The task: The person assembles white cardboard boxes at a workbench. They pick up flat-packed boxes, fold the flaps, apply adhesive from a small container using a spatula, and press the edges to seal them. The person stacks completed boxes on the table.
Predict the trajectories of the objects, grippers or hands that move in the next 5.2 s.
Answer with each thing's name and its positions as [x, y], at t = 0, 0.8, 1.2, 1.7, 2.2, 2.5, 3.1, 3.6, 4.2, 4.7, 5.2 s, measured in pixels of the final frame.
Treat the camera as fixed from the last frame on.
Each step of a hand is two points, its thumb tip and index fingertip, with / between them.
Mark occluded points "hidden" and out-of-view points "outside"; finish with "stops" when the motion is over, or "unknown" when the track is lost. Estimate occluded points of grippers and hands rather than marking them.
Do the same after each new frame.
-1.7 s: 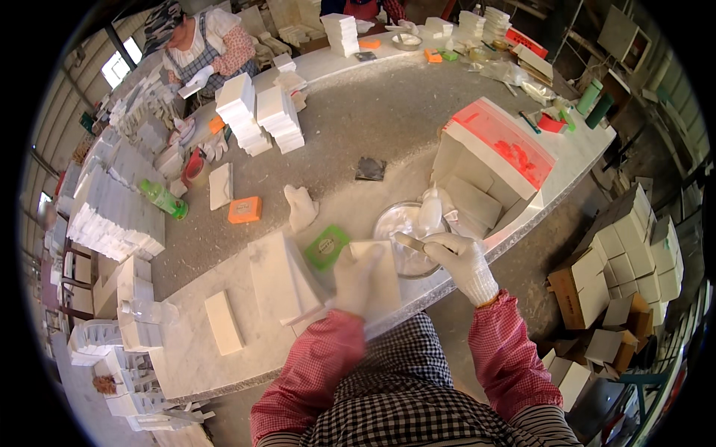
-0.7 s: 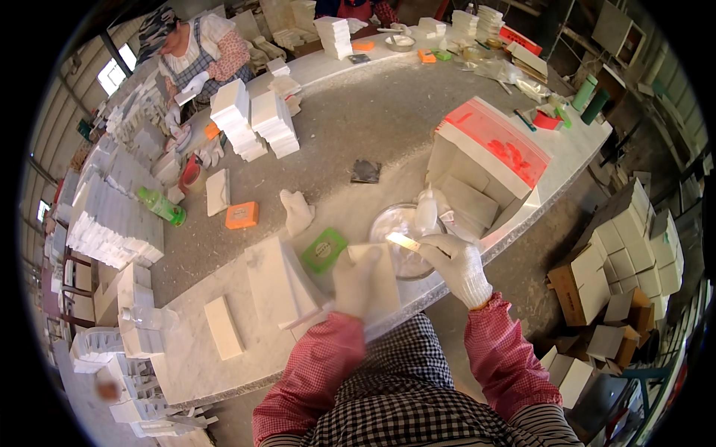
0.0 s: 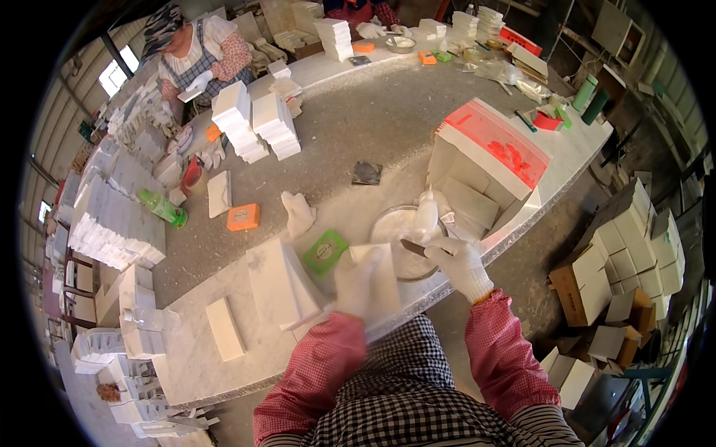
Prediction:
white rectangular tile: [381, 282] [381, 282] [381, 277] [382, 278] [382, 278] [381, 277] [381, 277] [380, 278] [378, 279] [374, 274] [370, 274]
flat metal spatula blade: [414, 248] [421, 272] [424, 271] [424, 271] [424, 271] [424, 271] [424, 271] [424, 271] [424, 271] [420, 255] [426, 254]
small white glue squeeze bottle: [426, 213] [426, 213] [432, 207] [432, 229] [422, 245] [420, 246] [420, 243] [408, 213] stops
right hand: [429, 253]/[428, 250] [431, 259]/[435, 258] [422, 215]/[433, 199] [427, 233]/[434, 224] [432, 254]/[433, 240] [429, 250]/[432, 239] [428, 247]/[430, 236] [412, 220]/[409, 209] [426, 240]/[434, 229] [435, 262]/[436, 257] [436, 257]/[433, 253]

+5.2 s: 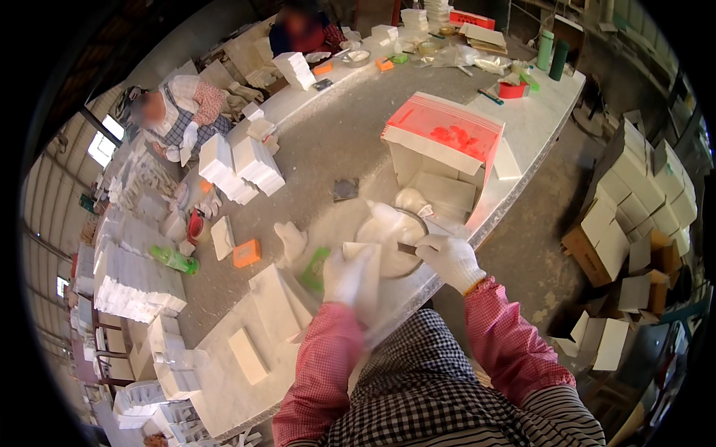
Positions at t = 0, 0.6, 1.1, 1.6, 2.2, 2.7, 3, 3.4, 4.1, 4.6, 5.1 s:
white rectangular tile: [365, 279] [369, 284] [371, 283] [369, 281] [369, 280] [365, 277] [362, 269] [360, 266] [354, 284] [286, 291] [293, 290]
flat metal spatula blade: [408, 249] [397, 238] [406, 252] [393, 237] [390, 237] [404, 244] [409, 251] [408, 247] [417, 245] [369, 276] [322, 269]
left hand: [367, 249]/[352, 249] [366, 246]/[358, 249] [362, 243]/[364, 246] [360, 245]/[369, 243] [363, 244]/[371, 241] [364, 245]/[355, 246] [372, 244]/[349, 240] [366, 241]/[346, 241] [354, 258]/[334, 254] [295, 276]/[281, 271] [298, 284]/[277, 271]
right hand: [420, 250]/[418, 247] [415, 247]/[412, 238] [417, 253]/[418, 250] [409, 244]/[407, 237] [408, 244]/[405, 236] [418, 251]/[417, 243] [419, 258]/[418, 249] [421, 258]/[423, 253] [435, 253]/[439, 253] [379, 280]/[376, 268] [342, 274]/[345, 271]

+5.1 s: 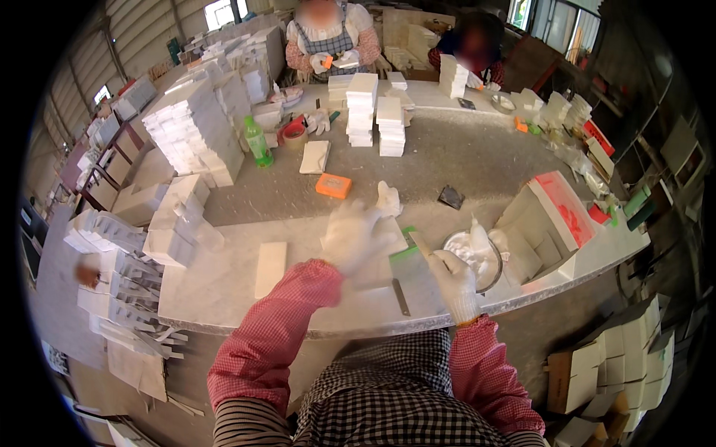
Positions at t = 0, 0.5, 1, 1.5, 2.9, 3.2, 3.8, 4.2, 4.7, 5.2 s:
flat metal spatula blade: [421, 244] [411, 240] [411, 239] [411, 239] [406, 239] [403, 248] [410, 242] [410, 241] [409, 241] [401, 260]
left hand: [388, 241]/[375, 218] [388, 260]/[377, 220] stops
right hand: [432, 258]/[430, 258] [422, 251]/[418, 255] [420, 251]/[419, 256] [421, 253]/[420, 260] [414, 246]/[417, 259] [412, 256]/[412, 263] [421, 257]/[423, 257] [421, 257]/[424, 261] [421, 255]/[425, 262] [410, 268]/[414, 271]

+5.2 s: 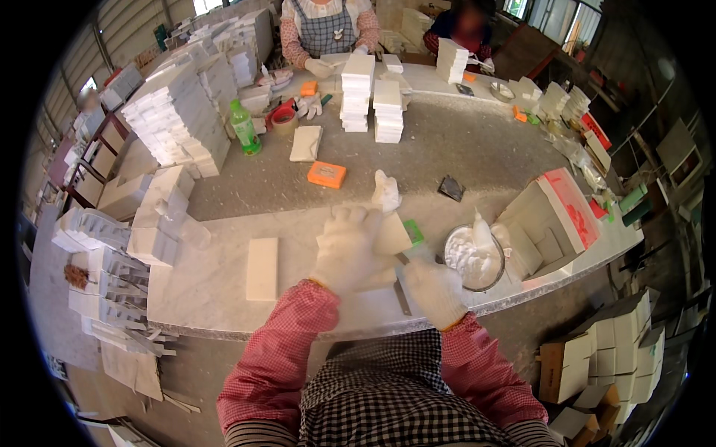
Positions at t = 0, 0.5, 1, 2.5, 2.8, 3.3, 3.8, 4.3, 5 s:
flat metal spatula blade: [402, 258] [407, 234] [401, 233] [398, 238] [399, 239] [399, 240] [402, 245] [406, 247] hidden
left hand: [393, 257]/[377, 215] [394, 265]/[385, 216] [377, 267]/[374, 217] [373, 265]/[373, 216] [373, 265]/[372, 216] [378, 265]/[378, 216] [381, 263]/[379, 218] [381, 263]/[380, 217] [382, 271]/[380, 215]
right hand: [412, 267]/[415, 269] [417, 248]/[403, 252] [408, 248]/[399, 259] [409, 255]/[395, 265] [409, 256]/[395, 267] [410, 256]/[395, 267] [410, 257]/[400, 272] [415, 257]/[405, 269] [434, 267]/[431, 258]

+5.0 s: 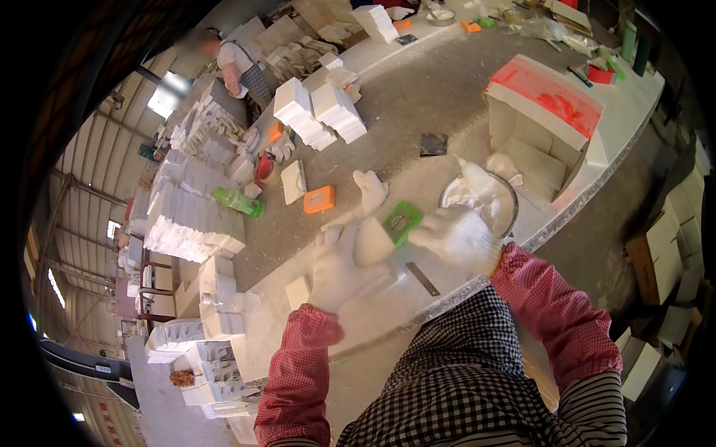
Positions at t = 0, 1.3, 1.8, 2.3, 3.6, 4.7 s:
flat metal spatula blade: hidden [414, 227] [384, 220] [381, 215] [373, 220] [378, 223]
left hand: [383, 269]/[356, 220] [382, 250]/[346, 222] [367, 237]/[347, 216] [367, 239]/[349, 218] [360, 233]/[353, 222] [360, 231]/[355, 220]
right hand: [429, 244]/[421, 237] [430, 240]/[428, 235] [395, 239]/[396, 233] [390, 235]/[394, 230] [387, 239]/[393, 238] [388, 222]/[394, 224]

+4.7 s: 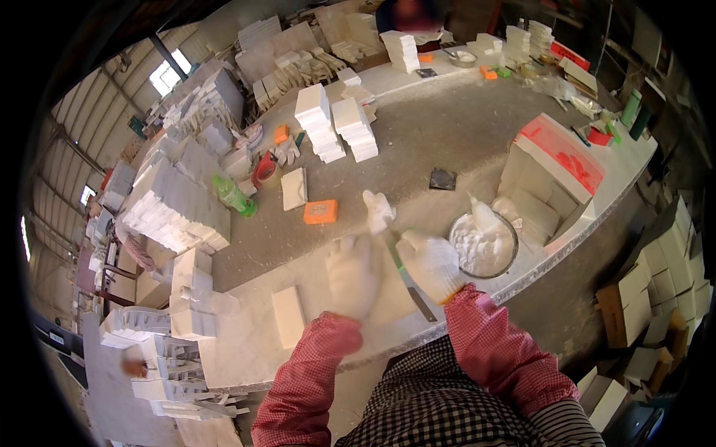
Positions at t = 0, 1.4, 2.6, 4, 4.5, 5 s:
flat metal spatula blade: [390, 245] [372, 227] [376, 225] [371, 226] [370, 231] [383, 250]
right hand: [402, 246]/[405, 249] [385, 244]/[378, 251] [387, 240]/[378, 247] [383, 243]/[377, 252] [385, 246]/[380, 257] [390, 269]/[387, 280]

